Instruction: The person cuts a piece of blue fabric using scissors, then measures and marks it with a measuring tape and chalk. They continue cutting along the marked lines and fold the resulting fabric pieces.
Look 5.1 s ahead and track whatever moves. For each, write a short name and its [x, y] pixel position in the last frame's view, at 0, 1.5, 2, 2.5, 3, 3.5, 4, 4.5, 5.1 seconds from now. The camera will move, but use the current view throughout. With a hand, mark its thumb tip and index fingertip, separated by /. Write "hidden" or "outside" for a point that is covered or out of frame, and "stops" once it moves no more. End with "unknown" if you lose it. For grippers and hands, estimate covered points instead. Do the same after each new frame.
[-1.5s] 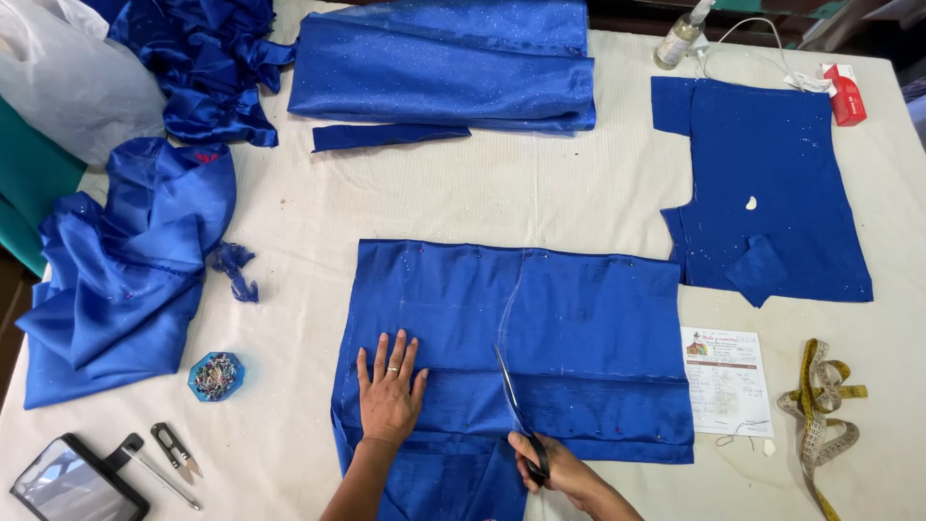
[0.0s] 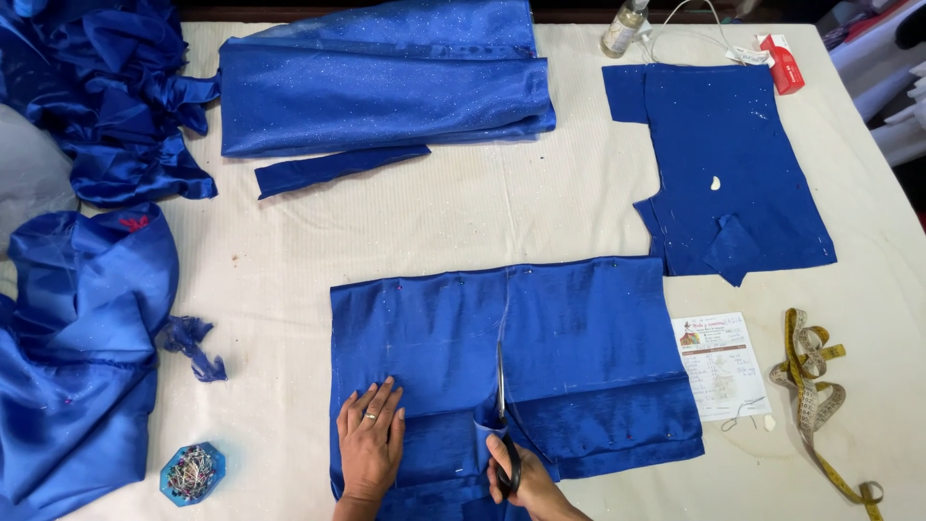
black-handled scissors: [501, 415] [495, 369] [498, 364] [501, 359] [509, 351] [514, 341] [520, 343] stops
right hand: [487, 431]/[489, 474] [477, 377]/[472, 410] [480, 369]/[476, 401] [485, 367]/[485, 399] [497, 360]/[499, 392] [504, 351]/[511, 383] [510, 352]/[514, 383] [511, 357]/[520, 385] [512, 349]/[522, 379]

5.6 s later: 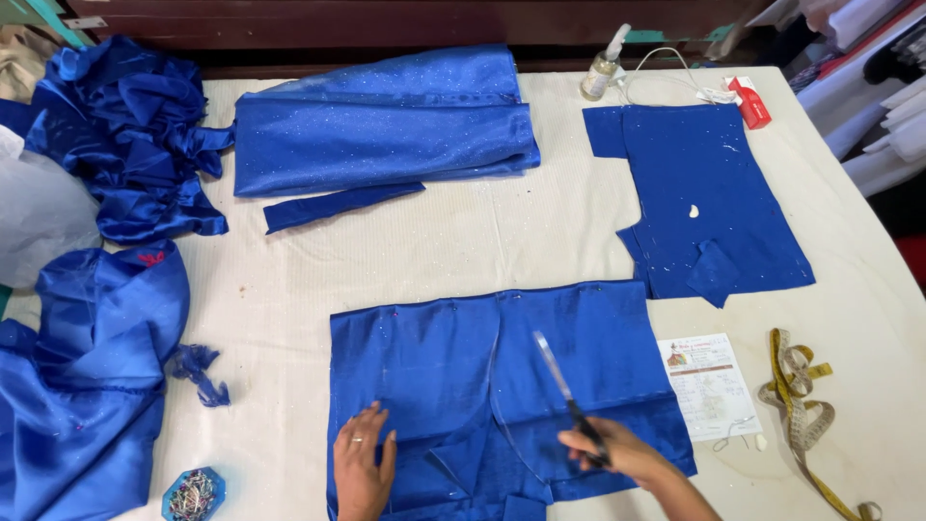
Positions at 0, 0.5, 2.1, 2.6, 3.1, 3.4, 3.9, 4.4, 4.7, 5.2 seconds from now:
black-handled scissors: [569, 399] [692, 350] hidden hidden outside outside outside outside outside [597, 520]
chalk-marked blue satin fabric piece: [495, 405] [502, 418] [425, 344] stops
left hand: [390, 432]/[386, 410] [354, 494]/[322, 491] [560, 447]/[542, 404] [590, 431]/[561, 384] [577, 420]/[563, 385] [582, 433]/[566, 399] stops
right hand: [561, 436]/[567, 442] [664, 379]/[687, 370] unknown

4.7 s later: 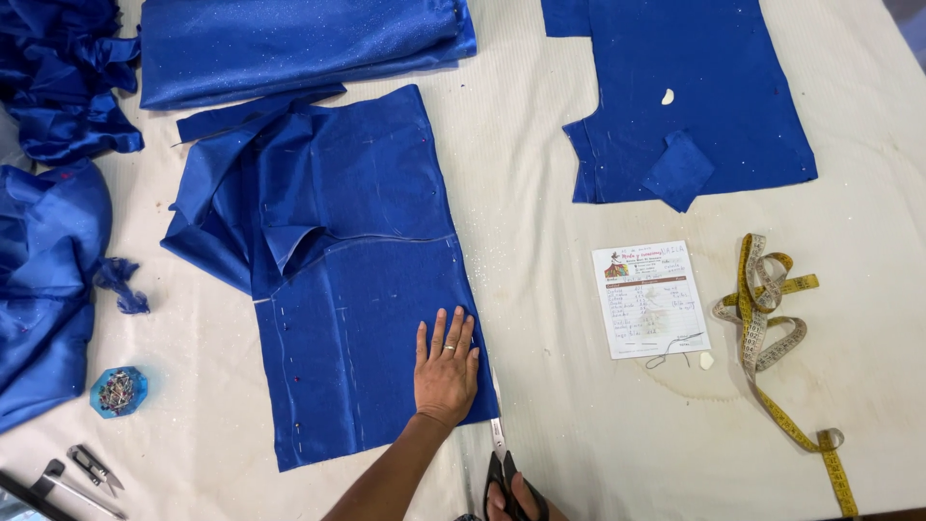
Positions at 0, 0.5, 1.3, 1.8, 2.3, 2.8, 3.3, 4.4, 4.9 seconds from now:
black-handled scissors: [501, 450] [498, 433] [496, 403] [494, 393] [489, 379] [486, 368] [487, 361] [481, 346] [483, 335]
left hand: [476, 350]/[471, 315] [475, 350]/[469, 315] [468, 348]/[464, 314] [468, 349]/[466, 315] [465, 348]/[463, 314] [459, 347]/[459, 314] [448, 301]/[451, 273] [445, 279]/[446, 250] [446, 279]/[445, 250]
right hand: [520, 471]/[499, 505] [513, 444]/[493, 478] [509, 411]/[485, 448] [505, 398]/[484, 435] [499, 385]/[482, 419] [495, 372]/[482, 403] [498, 371]/[484, 408] [483, 353]/[476, 386] [493, 337]/[481, 389]

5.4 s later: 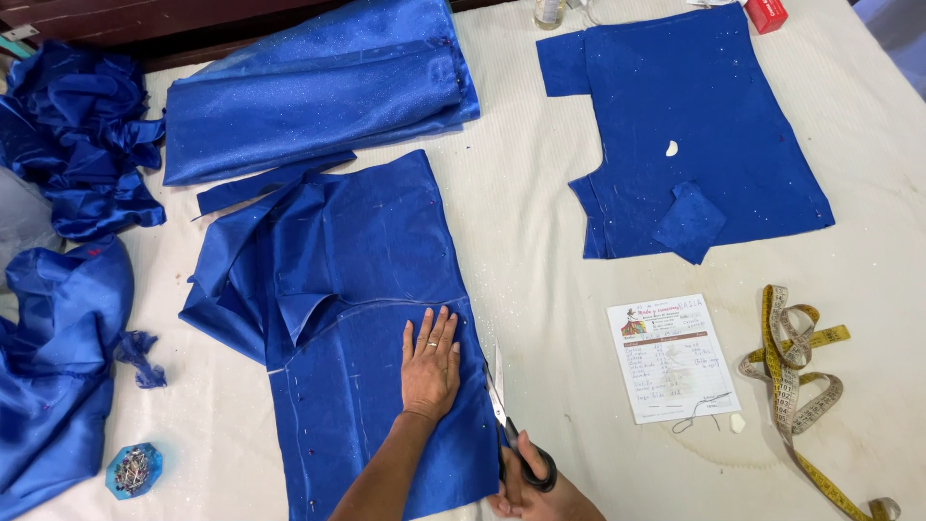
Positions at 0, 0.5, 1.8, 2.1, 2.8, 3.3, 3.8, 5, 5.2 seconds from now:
black-handled scissors: [505, 427] [507, 439] [491, 391] [488, 388] [488, 383] [486, 387] [483, 370] [480, 355] [482, 364]
right hand: [519, 432]/[508, 487] [522, 447]/[501, 484] [508, 397]/[483, 436] [503, 399]/[480, 435] [507, 388]/[478, 429] [509, 393]/[478, 433] [502, 375]/[472, 412] [498, 357]/[469, 396] [498, 370]/[478, 406]

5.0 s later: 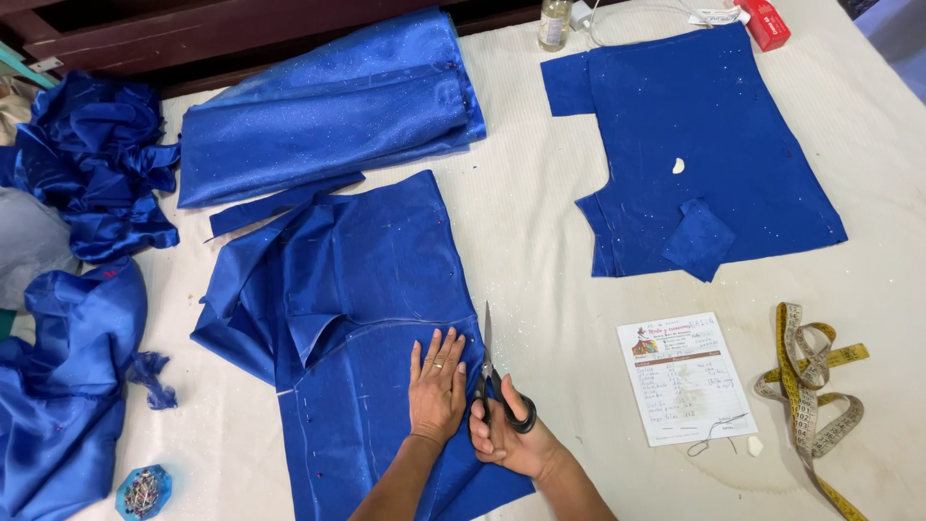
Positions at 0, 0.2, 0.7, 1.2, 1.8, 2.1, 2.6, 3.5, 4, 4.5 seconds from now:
black-handled scissors: [489, 373] [491, 382] [486, 368] [484, 360] [481, 354] [484, 358] [483, 354] [501, 304] [501, 301] [491, 307]
left hand: [459, 364]/[462, 335] [458, 362]/[459, 334] [458, 363]/[458, 333] [458, 363]/[459, 334] [458, 363]/[459, 334] [458, 363]/[459, 334] [460, 363]/[463, 336] [485, 375]/[473, 337] stops
right hand: [508, 375]/[479, 415] [507, 388]/[488, 425] [501, 369]/[480, 409] [500, 358]/[476, 399] [493, 354]/[474, 392] [491, 360]/[482, 394] [488, 354]/[482, 389] [535, 322]/[542, 319] [538, 320]/[549, 308] [524, 328]/[537, 317]

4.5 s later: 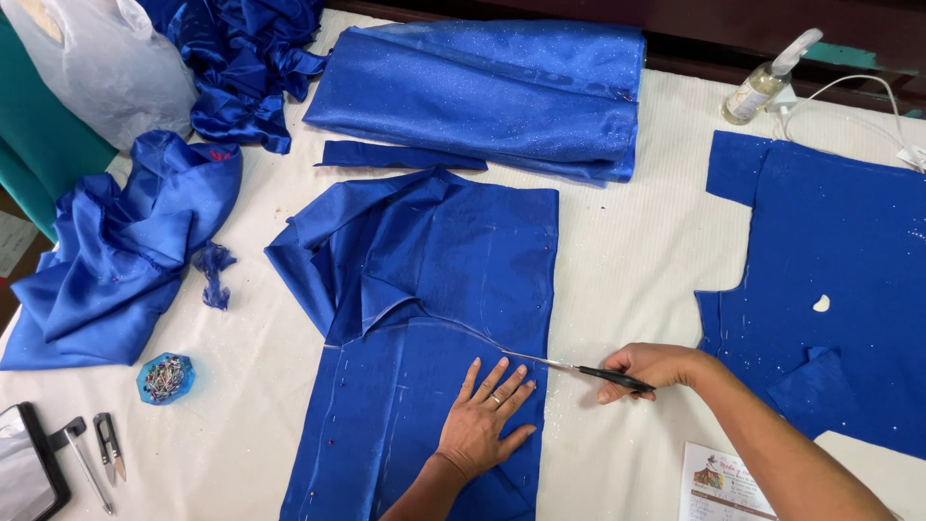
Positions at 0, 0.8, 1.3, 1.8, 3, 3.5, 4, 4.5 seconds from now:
black-handled scissors: [582, 370] [572, 373] [602, 376] [665, 440] [650, 452] stops
chalk-marked blue satin fabric piece: [421, 344] [421, 344] [421, 344] [421, 344] [418, 396] [444, 411] [453, 395] [361, 226]
left hand: [536, 428]/[536, 380] [534, 428]/[534, 381] [535, 429]/[534, 380] [542, 441]/[536, 379] outside [529, 372]/[558, 361] [538, 251]/[543, 258] [136, 235]/[132, 197]
right hand: [597, 402]/[613, 396] [587, 405]/[608, 395] [616, 414]/[625, 414] [640, 483]/[676, 465] outside unknown

